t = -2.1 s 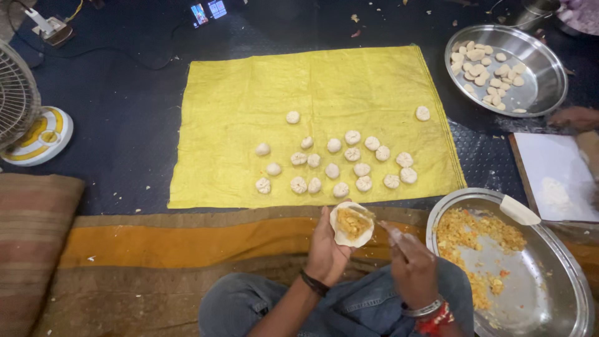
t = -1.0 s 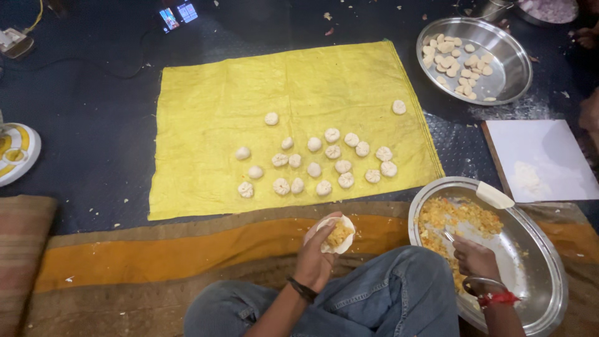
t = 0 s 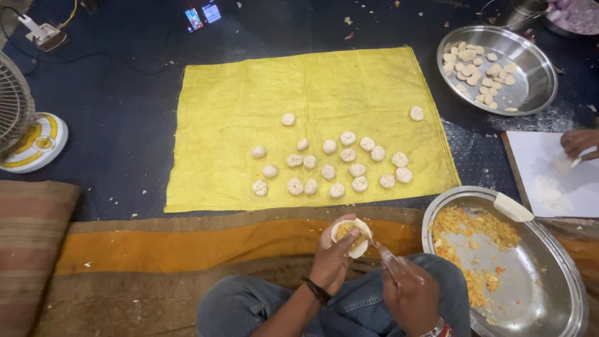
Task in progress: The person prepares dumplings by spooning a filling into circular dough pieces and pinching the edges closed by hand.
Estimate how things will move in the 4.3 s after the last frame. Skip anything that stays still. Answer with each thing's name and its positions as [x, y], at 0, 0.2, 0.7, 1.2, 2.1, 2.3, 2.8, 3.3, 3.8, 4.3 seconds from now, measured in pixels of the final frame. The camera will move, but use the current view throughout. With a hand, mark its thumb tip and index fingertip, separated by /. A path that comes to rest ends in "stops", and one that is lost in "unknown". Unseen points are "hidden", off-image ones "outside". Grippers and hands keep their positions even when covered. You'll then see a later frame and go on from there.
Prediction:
metal spoon: [376, 245] [377, 242] [462, 250] [494, 272] [518, 300] stops
left hand: [355, 231]/[356, 217] [355, 231]/[355, 216] [349, 232]/[353, 218] [341, 225]/[355, 217] [340, 220]/[354, 213] [346, 223]/[360, 217] [348, 227]/[360, 222] [366, 243]/[363, 228] [367, 249]/[367, 235] [362, 242]/[366, 226]
right hand: [386, 267]/[382, 248] [387, 264]/[385, 248] [472, 267]/[474, 254] [497, 269]/[504, 258] [392, 235]/[387, 224] [378, 248]/[378, 228] [377, 250]/[379, 236] [376, 250]/[380, 243] [376, 251]/[380, 228] [382, 245]/[384, 235]

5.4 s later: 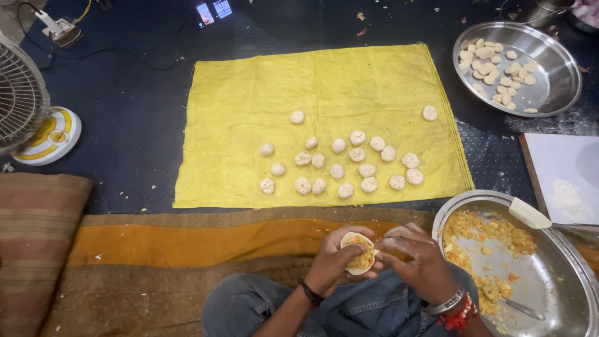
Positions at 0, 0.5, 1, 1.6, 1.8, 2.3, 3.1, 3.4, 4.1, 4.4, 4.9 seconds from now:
round dough wrapper with filling (dumpling): [358, 253] [360, 252] [364, 250] [362, 256] [362, 251] [360, 255] [362, 250] [360, 253] [367, 241] [364, 243] [363, 255]
left hand: [361, 248]/[370, 234] [367, 249]/[370, 238] [359, 240]/[371, 237] [363, 253]/[374, 248] [359, 245]/[366, 237] [365, 255]/[371, 250] [364, 248]/[371, 238] [366, 250]/[372, 242] [347, 236]/[366, 229] [352, 237]/[364, 236] [360, 251]/[368, 245]
right hand: [380, 257]/[379, 244] [384, 259]/[386, 248] [386, 253]/[389, 244] [379, 258]/[381, 246] [382, 254]/[386, 248] [380, 261]/[380, 251] [381, 258]/[383, 249] [380, 262]/[380, 252] [385, 245]/[384, 240] [380, 248]/[379, 243] [371, 257]/[375, 245]

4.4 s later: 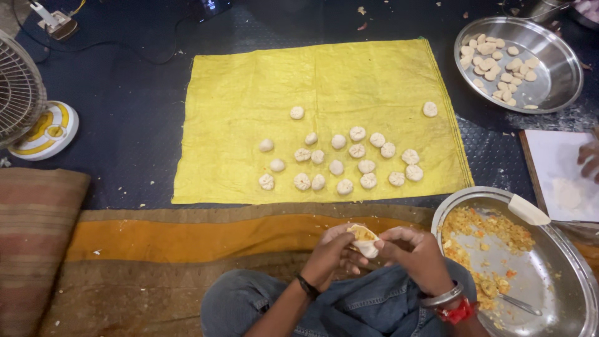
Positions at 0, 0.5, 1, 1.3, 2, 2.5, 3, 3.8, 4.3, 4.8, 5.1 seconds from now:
round dough wrapper with filling (dumpling): [364, 240] [363, 253] [362, 240] [360, 245] [360, 245] [366, 237] [361, 239] [359, 245] [363, 232] stops
left hand: [352, 234]/[365, 233] [360, 248]/[369, 242] [351, 234]/[362, 228] [357, 241]/[364, 232] [345, 229]/[352, 221] [353, 241]/[353, 213] [350, 238]/[366, 226] [353, 243]/[366, 228] [360, 246]/[356, 210] [364, 250]/[361, 215] [362, 252]/[357, 213]
right hand: [381, 245]/[380, 240] [372, 254]/[375, 243] [376, 250]/[378, 244] [373, 252]/[378, 233] [375, 250]/[378, 245] [380, 242]/[384, 237] [374, 249]/[378, 241] [372, 250]/[371, 243] [371, 242]/[371, 231] [375, 236]/[375, 226] [369, 242]/[374, 231]

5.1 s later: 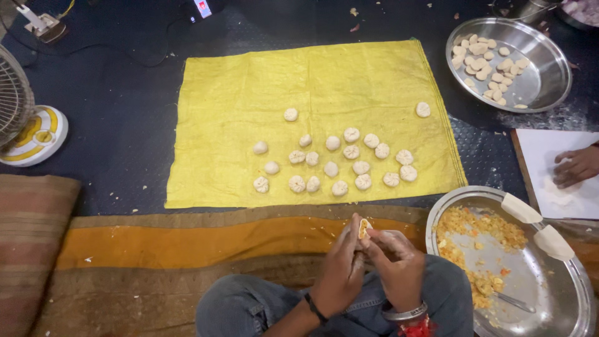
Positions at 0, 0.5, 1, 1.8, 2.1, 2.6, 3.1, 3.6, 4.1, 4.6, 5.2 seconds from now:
left hand: [360, 253]/[354, 215] [361, 259]/[356, 215] [359, 261]/[362, 224] [358, 268]/[360, 220] [359, 268]/[360, 220] [355, 266]/[364, 223] [356, 268]/[356, 217] [356, 270]/[356, 216] [355, 269]/[355, 216] stops
right hand: [366, 243]/[371, 232] [368, 238]/[371, 232] [367, 241]/[373, 227] [368, 237]/[375, 225] [371, 234]/[374, 226] [369, 238]/[379, 220] [365, 240]/[368, 230] [368, 236]/[370, 227] [365, 237]/[370, 229] [366, 237]/[368, 232] [365, 241]/[369, 240]

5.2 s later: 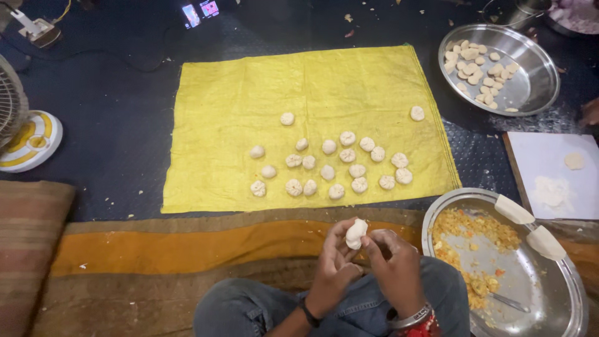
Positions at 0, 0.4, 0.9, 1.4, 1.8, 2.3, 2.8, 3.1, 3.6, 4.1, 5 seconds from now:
round dough wrapper with filling (dumpling): [356, 234] [351, 236] [355, 234] [358, 235] [353, 231] [356, 229] [318, 213] [314, 164] [289, 148] stops
flat round dough wrapper: [514, 210] [514, 210] [514, 210] [514, 210] [514, 210] [514, 210] [514, 210] [514, 210] [514, 210] [514, 210] [340, 231]
left hand: [358, 269]/[352, 221] [344, 239]/[352, 221] [347, 240]/[356, 223] [345, 239]/[358, 228] [347, 233]/[355, 226] [341, 231]/[355, 225] [338, 222]/[326, 207] [314, 222]/[306, 207] [301, 225]/[296, 214] [297, 211]/[294, 199] [320, 219]/[336, 210]
right hand: [365, 242]/[369, 240] [365, 252]/[369, 236] [366, 249]/[361, 240] [361, 252]/[356, 239] [373, 248]/[373, 234] [345, 265]/[359, 213] [340, 222]/[332, 205] [314, 181]/[319, 161] [339, 180]/[346, 165] [494, 231]/[505, 222] [330, 230]/[330, 208]

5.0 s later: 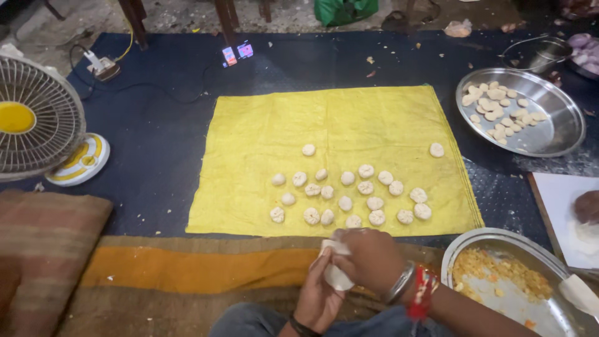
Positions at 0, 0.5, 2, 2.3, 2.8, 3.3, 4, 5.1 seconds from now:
metal spoon: outside outside [507, 320] [486, 285] [482, 290] [467, 282] [472, 277] [363, 268]
flat round dough wrapper: [337, 266] [334, 259] [326, 261] [332, 260] [342, 260] [347, 265] [353, 274] [336, 269]
left hand: [324, 248]/[341, 240] [326, 247]/[339, 237] [318, 247]/[330, 239] [317, 245]/[331, 239] [323, 246]/[340, 238] [330, 250]/[345, 242] [328, 250]/[353, 245] [336, 259]/[345, 243]
right hand: [334, 260]/[335, 238] [319, 310]/[309, 285] outside/[526, 332] [515, 285]/[512, 282] [492, 296]/[486, 290] [471, 288]/[466, 282] [485, 285]/[478, 283] [384, 293]/[371, 267]

